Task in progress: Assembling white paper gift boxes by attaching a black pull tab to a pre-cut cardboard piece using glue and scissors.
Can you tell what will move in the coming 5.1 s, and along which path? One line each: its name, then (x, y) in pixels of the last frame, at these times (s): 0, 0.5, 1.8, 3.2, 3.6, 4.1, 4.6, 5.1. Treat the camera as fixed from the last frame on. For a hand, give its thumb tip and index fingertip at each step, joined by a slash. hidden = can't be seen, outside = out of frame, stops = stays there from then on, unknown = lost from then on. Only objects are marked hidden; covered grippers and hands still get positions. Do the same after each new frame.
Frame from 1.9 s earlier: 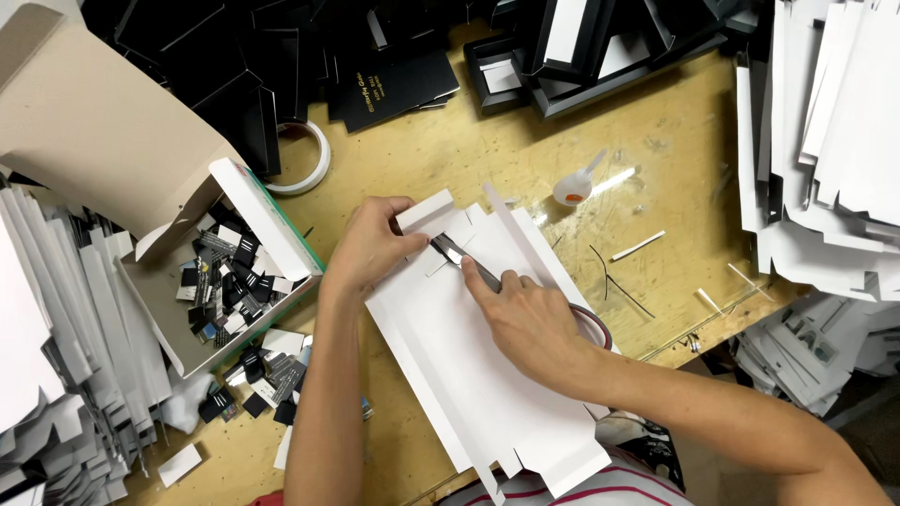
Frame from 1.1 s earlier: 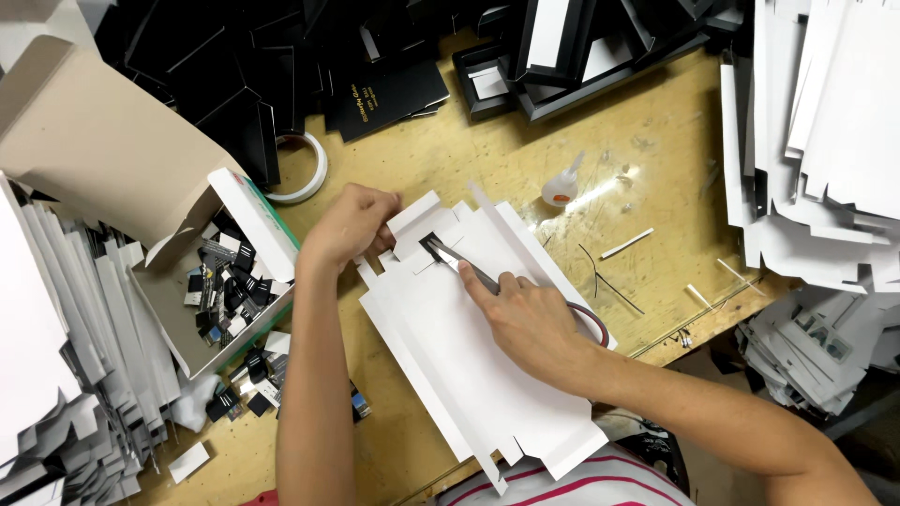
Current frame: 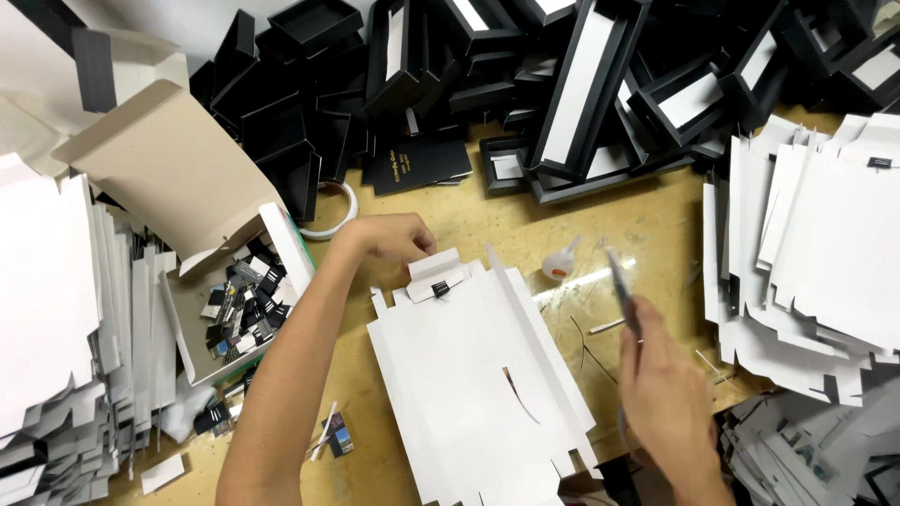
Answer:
white pre-cut cardboard box blank: (478, 387) (483, 404) (481, 397) stops
small glue bottle: (558, 264) (558, 264) (558, 264) (563, 253) (543, 289) (515, 286) (515, 287) (534, 283)
left hand: (418, 260)/(423, 275) (427, 279)/(428, 278) (423, 274)/(424, 281) (443, 301)/(471, 283) (442, 303)/(459, 278) stops
right hand: (615, 339)/(618, 297) (496, 345)/(484, 316) (443, 368)/(446, 299) (561, 268)/(588, 219) (534, 280)/(532, 273) (505, 280)/(506, 278) (508, 278)/(509, 278) (524, 274)/(523, 275)

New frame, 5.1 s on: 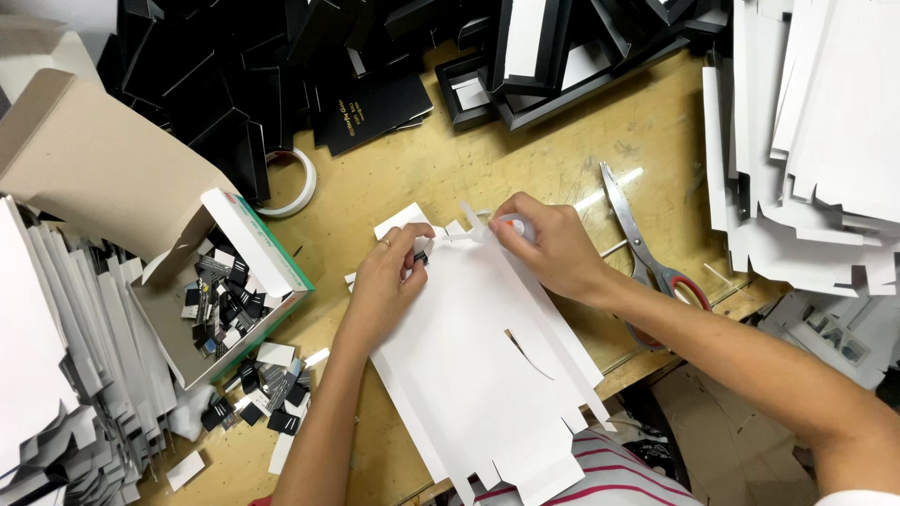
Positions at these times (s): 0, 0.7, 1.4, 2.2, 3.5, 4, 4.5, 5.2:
white pre-cut cardboard box blank: (478, 358) (479, 357) (482, 345) (482, 337) (501, 339) (503, 344) stops
small glue bottle: (512, 231) (497, 232) (553, 228) (560, 225) (492, 267) (463, 279) (453, 286) (455, 286)
black pull tab with white backing: (420, 257) (420, 256) (413, 253) (416, 243) (408, 275) stops
left hand: (418, 267)/(431, 239) (417, 266)/(432, 237) (413, 254)/(420, 253) (415, 251)/(428, 244) (392, 304)/(387, 264) (389, 299)/(390, 270) stops
right hand: (495, 224)/(495, 226) (484, 225)/(487, 227) (538, 213)/(531, 218) (544, 212)/(534, 216) (473, 255)/(472, 269) (449, 276)/(449, 279) (437, 284)/(440, 279) (439, 286)/(442, 279)

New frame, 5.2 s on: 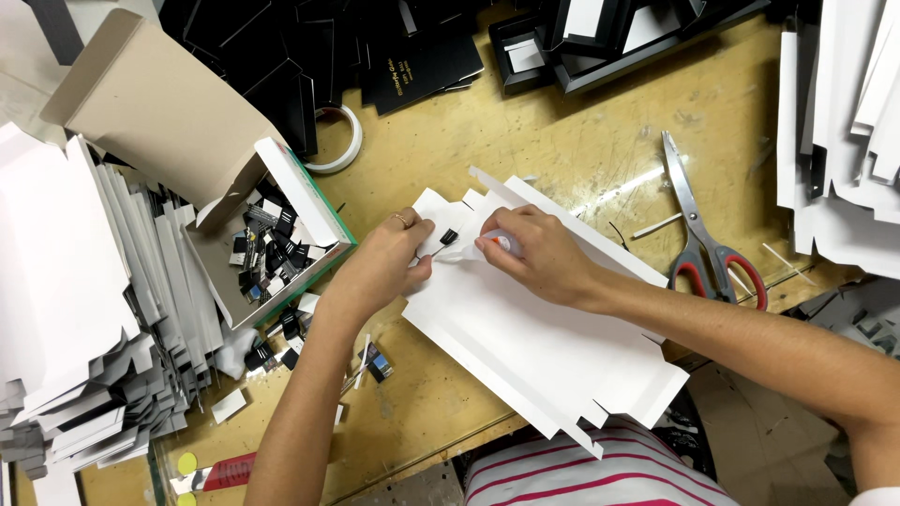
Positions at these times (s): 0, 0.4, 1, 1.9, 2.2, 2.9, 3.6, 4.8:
white pre-cut cardboard box blank: (540, 312) (539, 312) (533, 309) (521, 319) (512, 313) (503, 314) (514, 315) (516, 326)
small glue bottle: (496, 245) (488, 244) (605, 170) (598, 176) stops
left hand: (428, 260)/(431, 231) (425, 256)/(429, 236) (428, 267)/(426, 231) (490, 336)/(470, 294) (476, 339)/(471, 293) (471, 337)/(468, 296) stops
right hand: (482, 242)/(484, 237) (476, 242)/(479, 236) (588, 179)/(606, 158) (467, 294)/(445, 249) (459, 289)/(436, 248) (457, 287)/(428, 255) (434, 250)/(423, 239) (460, 254)/(453, 218)

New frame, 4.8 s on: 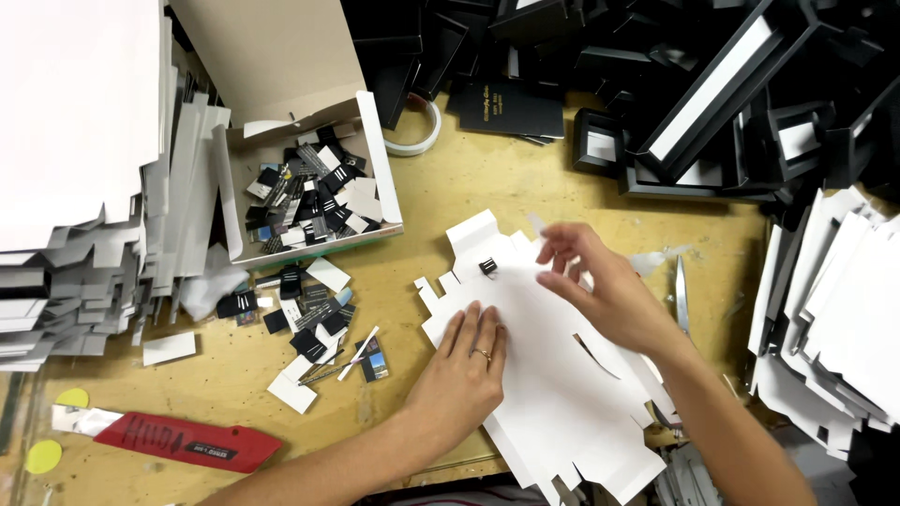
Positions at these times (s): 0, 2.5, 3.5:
white pre-cut cardboard box blank: (541, 365) (531, 330) (690, 360)
black pull tab with white backing: (488, 267) (488, 267) (621, 246)
left hand: (487, 364)/(501, 327) (501, 363)/(500, 318) (516, 412)/(538, 396)
right hand: (536, 280)/(538, 245) (737, 480)/(733, 457) (820, 486)/outside

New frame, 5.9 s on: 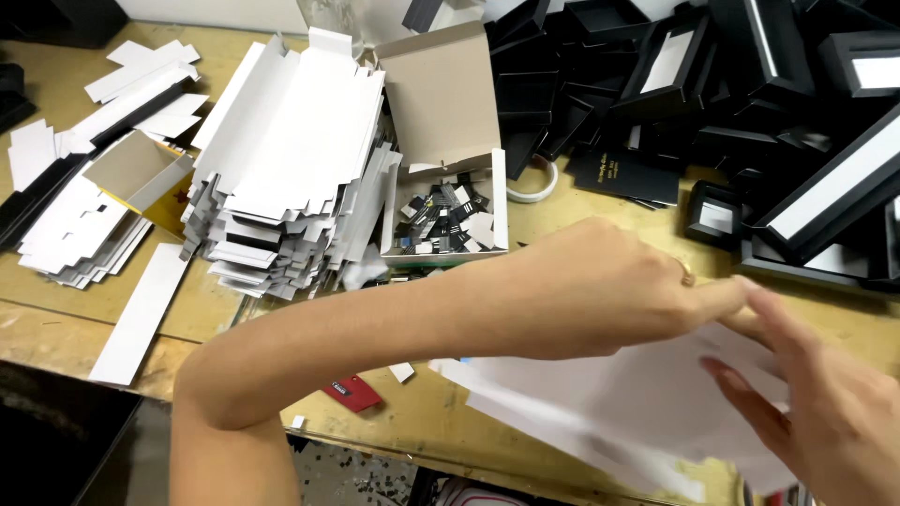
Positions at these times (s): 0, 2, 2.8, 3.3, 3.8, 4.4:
white pre-cut cardboard box blank: (633, 394) (634, 346) stops
grey and red scissors: hidden hidden (715, 403) (726, 374) (781, 423) (690, 431)
black pull tab with white backing: hidden (533, 354) (654, 385) (641, 351) (629, 320) (659, 321)
left hand: (617, 269)/(701, 286) (515, 349)/(532, 351) (669, 385)/(653, 395) (637, 370)/(637, 372) (623, 319)/(629, 320) (654, 325)/(642, 264)

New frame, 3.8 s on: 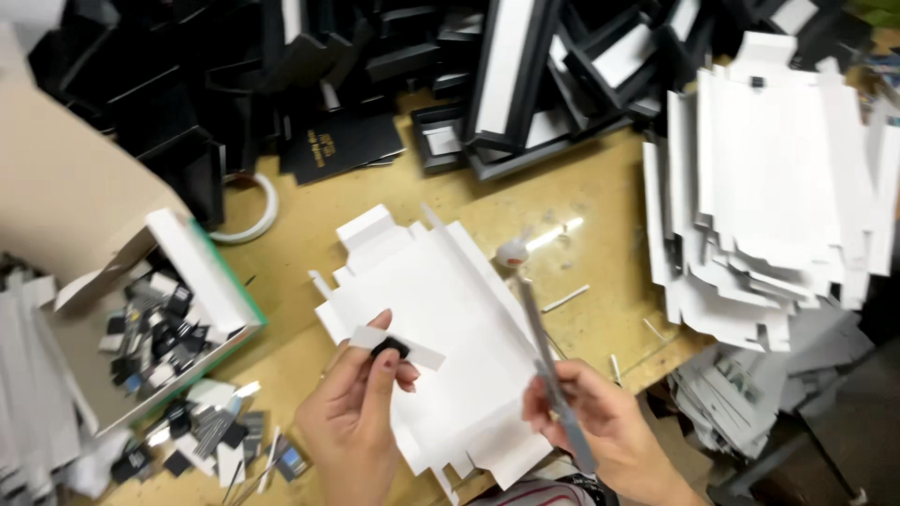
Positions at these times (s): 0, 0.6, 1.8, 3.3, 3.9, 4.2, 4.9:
grey and red scissors: (551, 379) (515, 403) (523, 428) (632, 446) (666, 468) (667, 461) (742, 373)
black pull tab with white backing: (392, 349) (400, 360) (440, 385) (617, 430) (664, 449) (679, 458) (630, 420)
left hand: (384, 355)/(394, 346) (397, 369)/(350, 305) (438, 388)/(420, 315) (617, 438)/(616, 350) (662, 458)/(644, 354) (671, 455)/(660, 357) (623, 418)/(642, 413)
right hand: (541, 430)/(534, 391) (542, 485)/(519, 426) outside/(528, 482) outside/(582, 445) outside/(617, 430) outside (655, 431)/(657, 414)

